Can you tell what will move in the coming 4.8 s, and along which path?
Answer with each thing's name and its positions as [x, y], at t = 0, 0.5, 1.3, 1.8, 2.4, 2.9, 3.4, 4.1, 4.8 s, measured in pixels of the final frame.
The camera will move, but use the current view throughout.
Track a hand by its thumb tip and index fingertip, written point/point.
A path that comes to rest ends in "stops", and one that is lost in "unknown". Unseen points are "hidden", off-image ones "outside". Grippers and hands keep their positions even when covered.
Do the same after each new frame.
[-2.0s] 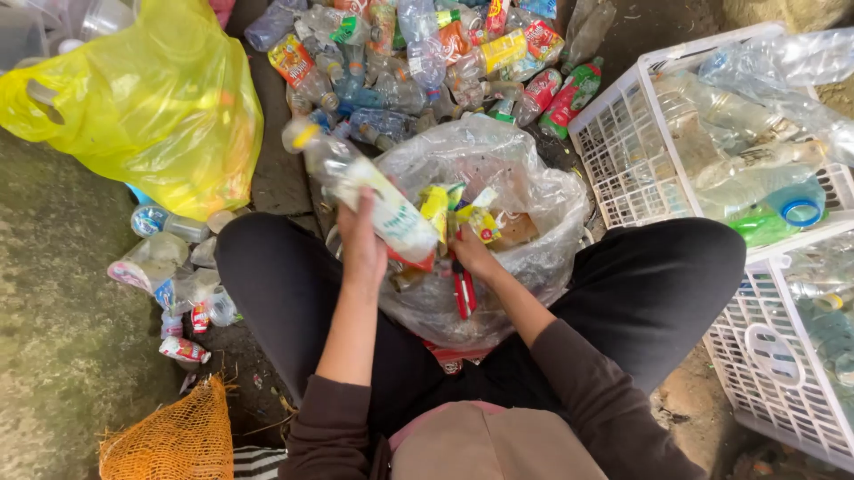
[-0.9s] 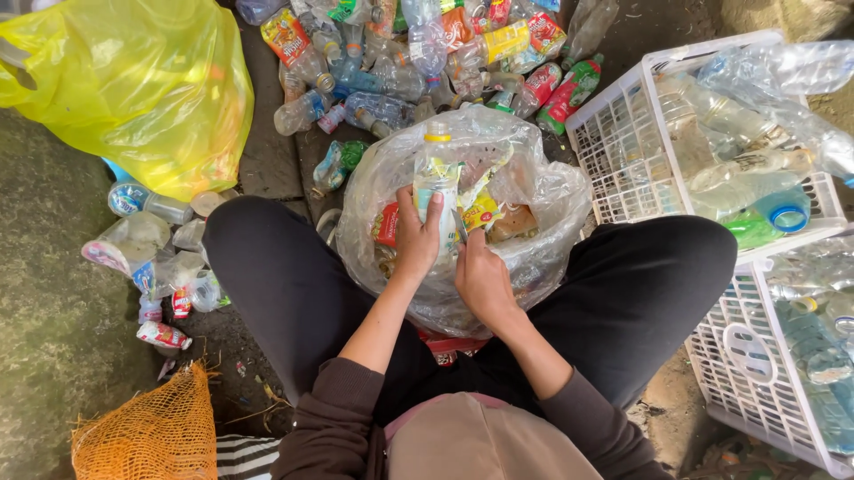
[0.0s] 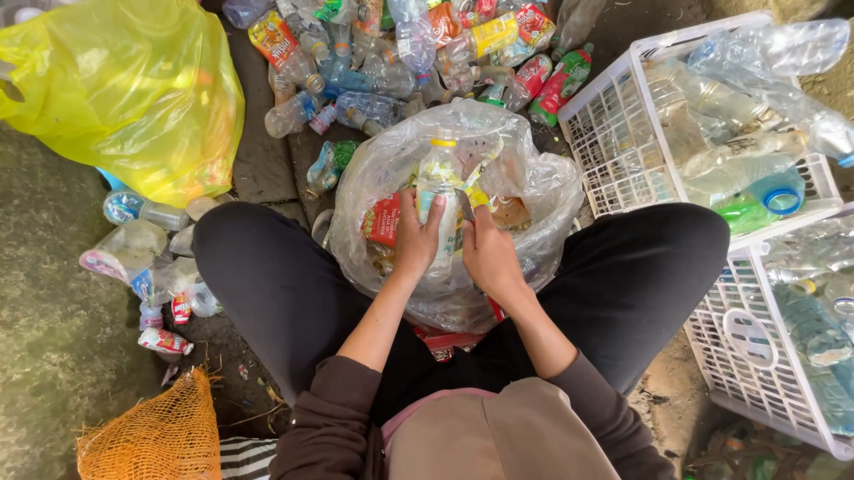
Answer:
clear bottle with yellow neck ring: [440, 203] [427, 193] [418, 185] [407, 189] [406, 185] [403, 186] [389, 175] [421, 182] [414, 184]
red utility knife: [478, 247] [478, 272] [465, 250] [464, 263] [490, 283] [470, 284] [469, 288] [490, 271] [468, 266]
white and light blue bottle label: [439, 216] [431, 215] [423, 205] [416, 209] [417, 205] [414, 206] [403, 201] [429, 208] [423, 202]
left hand: [437, 195]/[428, 197] [424, 187]/[416, 190] [412, 180]/[406, 185] [402, 178]/[399, 184] [394, 174]/[397, 179] [387, 173]/[395, 180] [380, 166]/[385, 172] [415, 175]/[414, 180] [404, 173]/[409, 176]
right hand: [465, 227]/[472, 229] [459, 246]/[467, 250] [458, 251]/[466, 253] [457, 262]/[466, 265] [473, 272]/[473, 264] [463, 284]/[467, 283] [467, 291]/[471, 287] [473, 266]/[475, 262] [462, 266]/[468, 264]

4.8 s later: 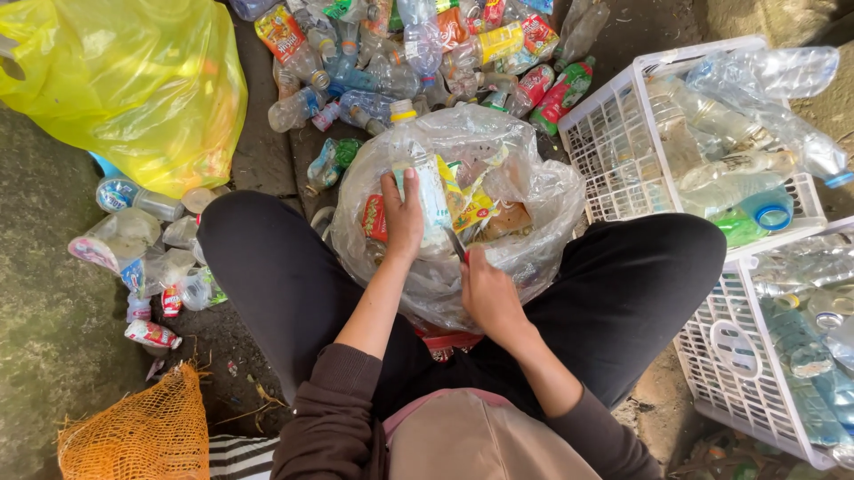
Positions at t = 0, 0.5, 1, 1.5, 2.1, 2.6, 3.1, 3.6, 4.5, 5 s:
clear bottle with yellow neck ring: [420, 181] [426, 185] [429, 182] [430, 180] [430, 181] [431, 175] [433, 170] [419, 162] [448, 178] [708, 121]
red utility knife: [468, 267] [472, 262] [474, 265] [479, 261] [481, 280] [493, 266] [509, 252] [535, 277] [511, 250] [683, 260]
white and light blue bottle label: [428, 200] [434, 204] [438, 204] [431, 194] [437, 187] [456, 182] [474, 185] [475, 183] [517, 203] [517, 203]
left hand: [411, 170]/[415, 174] [429, 175]/[420, 177] [433, 175]/[424, 173] [467, 200]/[429, 184] [462, 204]/[420, 188] [447, 203]/[418, 184] [449, 203]/[427, 181] [423, 187]/[413, 177] [455, 213]/[446, 182] [473, 209]/[463, 181]
right hand: [463, 266]/[469, 265] [468, 272]/[470, 268] [476, 260]/[466, 231] [483, 252]/[475, 227] [480, 253]/[472, 228] [493, 249]/[487, 224] [510, 250]/[506, 226] [501, 246]/[495, 225] [479, 254]/[492, 235] [722, 223]/[700, 237]

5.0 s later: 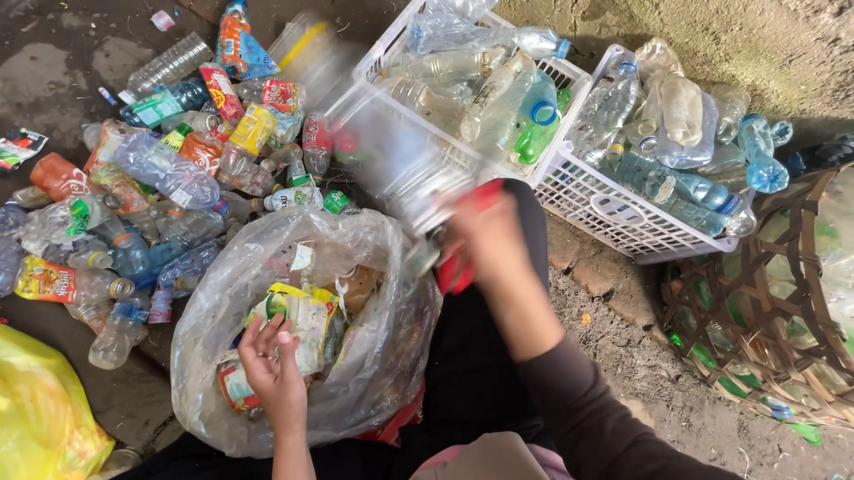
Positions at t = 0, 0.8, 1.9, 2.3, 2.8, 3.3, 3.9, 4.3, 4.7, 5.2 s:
clear bottle with yellow neck ring: [374, 140] [672, 89] hidden hidden hidden hidden hidden hidden hidden hidden
red utility knife: [458, 247] [660, 141] [392, 146] [380, 158] [385, 156] [322, 310] [339, 345] [307, 346] [312, 355] [311, 343]
white and light blue bottle label: [296, 333] [257, 382] [237, 400] stops
clear bottle with orange cap: [181, 303] [181, 303] [181, 303] [211, 295] [164, 273] [258, 322] [261, 351] [273, 349] [275, 348] [281, 343]
translucent pale yellow bottle label: hidden hidden [202, 295] [197, 294] [149, 276] [219, 365] [226, 415] [241, 412] [249, 405] [262, 395]
left hand: [286, 337]/[262, 319] [317, 348]/[297, 340] [111, 340]/[102, 350] [204, 291]/[213, 314] [161, 279]/[158, 286] [220, 356]/[217, 339] [265, 351]/[243, 317] [238, 344]/[250, 309] [241, 338]/[262, 310] [250, 333]/[262, 309]
right hand: [454, 200]/[455, 217] [674, 100]/[676, 115] [377, 121]/[374, 128] [366, 136]/[364, 141] [361, 148]/[367, 140] [298, 336]/[282, 301] [323, 340]/[326, 339] [295, 351]/[307, 349] [303, 365]/[317, 359] [293, 345]/[310, 343]

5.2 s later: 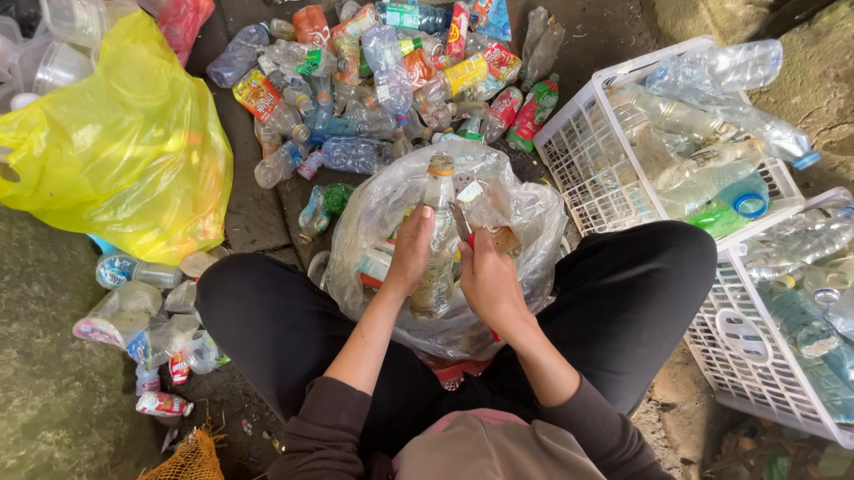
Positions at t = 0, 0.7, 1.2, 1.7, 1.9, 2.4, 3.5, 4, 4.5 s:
red utility knife: [474, 253] [470, 255] [499, 259] [497, 262] [506, 260] [502, 259] [469, 241] [470, 236] [475, 280]
translucent pale yellow bottle label: [432, 264] [429, 259] [424, 255] [429, 237] [430, 237] [428, 240] [437, 246] [437, 244] [448, 254]
left hand: [426, 211]/[440, 200] [415, 202]/[425, 188] [438, 220]/[421, 201] [442, 247]/[419, 218] [440, 245]/[416, 222] [444, 240]/[414, 217] [444, 238]/[408, 224] [432, 240]/[409, 219] [442, 246]/[431, 223]
right hand: [461, 244]/[470, 252] [461, 267]/[466, 269] [470, 254]/[478, 251] [468, 251]/[467, 247] [473, 246]/[475, 243] [471, 250]/[471, 241] [460, 236]/[444, 214] [463, 232]/[450, 211] [463, 236]/[449, 220]

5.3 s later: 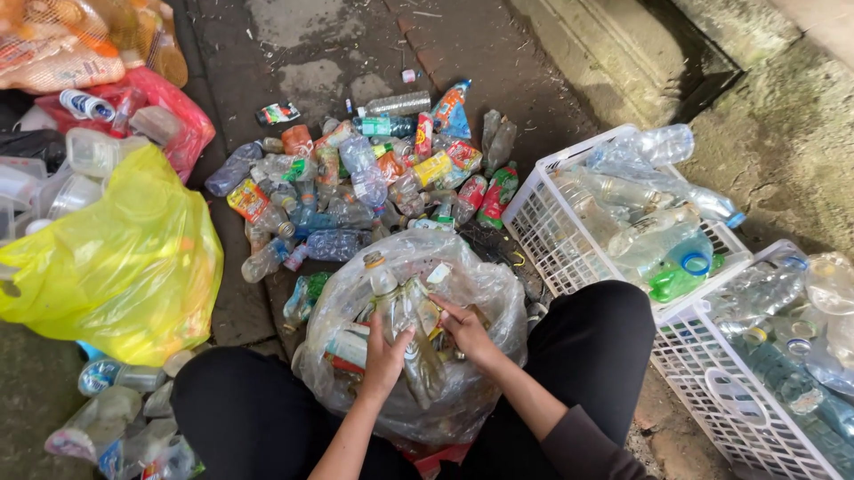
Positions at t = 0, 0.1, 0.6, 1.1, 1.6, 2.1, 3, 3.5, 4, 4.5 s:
red utility knife: [451, 327] [452, 328] [457, 320] [466, 317] [476, 332] [465, 336] [465, 318] [448, 331] [486, 321] [471, 332]
clear bottle with orange cap: [404, 331] [405, 330] [406, 321] [406, 318] [389, 324] [396, 321] [387, 326] [395, 322] [391, 321] [401, 314]
translucent pale yellow bottle label: [411, 327] [413, 322] [418, 313] [428, 309] [423, 303] [412, 305] [407, 310] [412, 303] [422, 305] [411, 309]
left hand: [415, 325]/[386, 304] [411, 321]/[386, 303] [403, 318]/[390, 303] [403, 322]/[390, 299] [405, 319]/[371, 306] [409, 322]/[377, 300] [405, 324]/[378, 318] [436, 345]/[376, 311] [419, 347]/[390, 313] [416, 346]/[384, 311]
right hand: [444, 316]/[430, 295] [447, 319]/[432, 298] [455, 310]/[440, 288] [461, 301]/[450, 283] [462, 295]/[456, 280] [432, 326]/[421, 314] [456, 315]/[442, 307] [436, 331]/[418, 320] [450, 315]/[438, 303] [435, 325]/[437, 325]

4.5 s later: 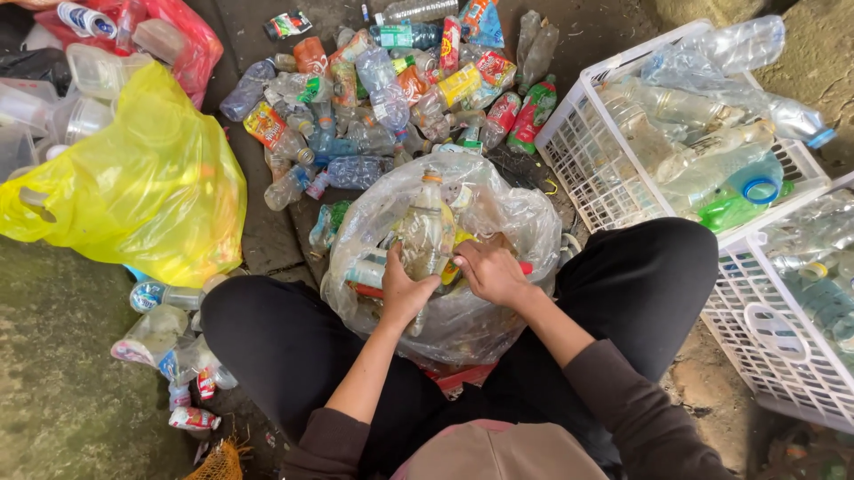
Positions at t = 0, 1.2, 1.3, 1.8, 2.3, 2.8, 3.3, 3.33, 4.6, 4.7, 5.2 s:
red utility knife: [496, 264] [493, 266] [498, 263] [496, 266] [495, 265] [467, 252] [488, 235] [490, 234] [474, 290] [475, 293] [484, 301]
translucent pale yellow bottle label: [434, 240] [440, 252] [439, 251] [437, 243] [431, 246] [427, 245] [443, 225] [443, 225] [453, 228] stops
left hand: [439, 278]/[405, 242] [446, 286]/[444, 278] [445, 287]/[443, 279] [443, 284]/[427, 260] [437, 283]/[416, 259] [448, 286]/[403, 252] [450, 283]/[407, 252] [449, 282]/[408, 252] [431, 256]/[425, 247] stops
right hand: [458, 257]/[460, 256] [459, 262]/[461, 256] [462, 261]/[468, 256] [459, 260]/[467, 254] [462, 259]/[468, 252] [445, 263]/[459, 241] [468, 234]/[473, 243] [470, 233]/[474, 241] [454, 267]/[455, 271] stops

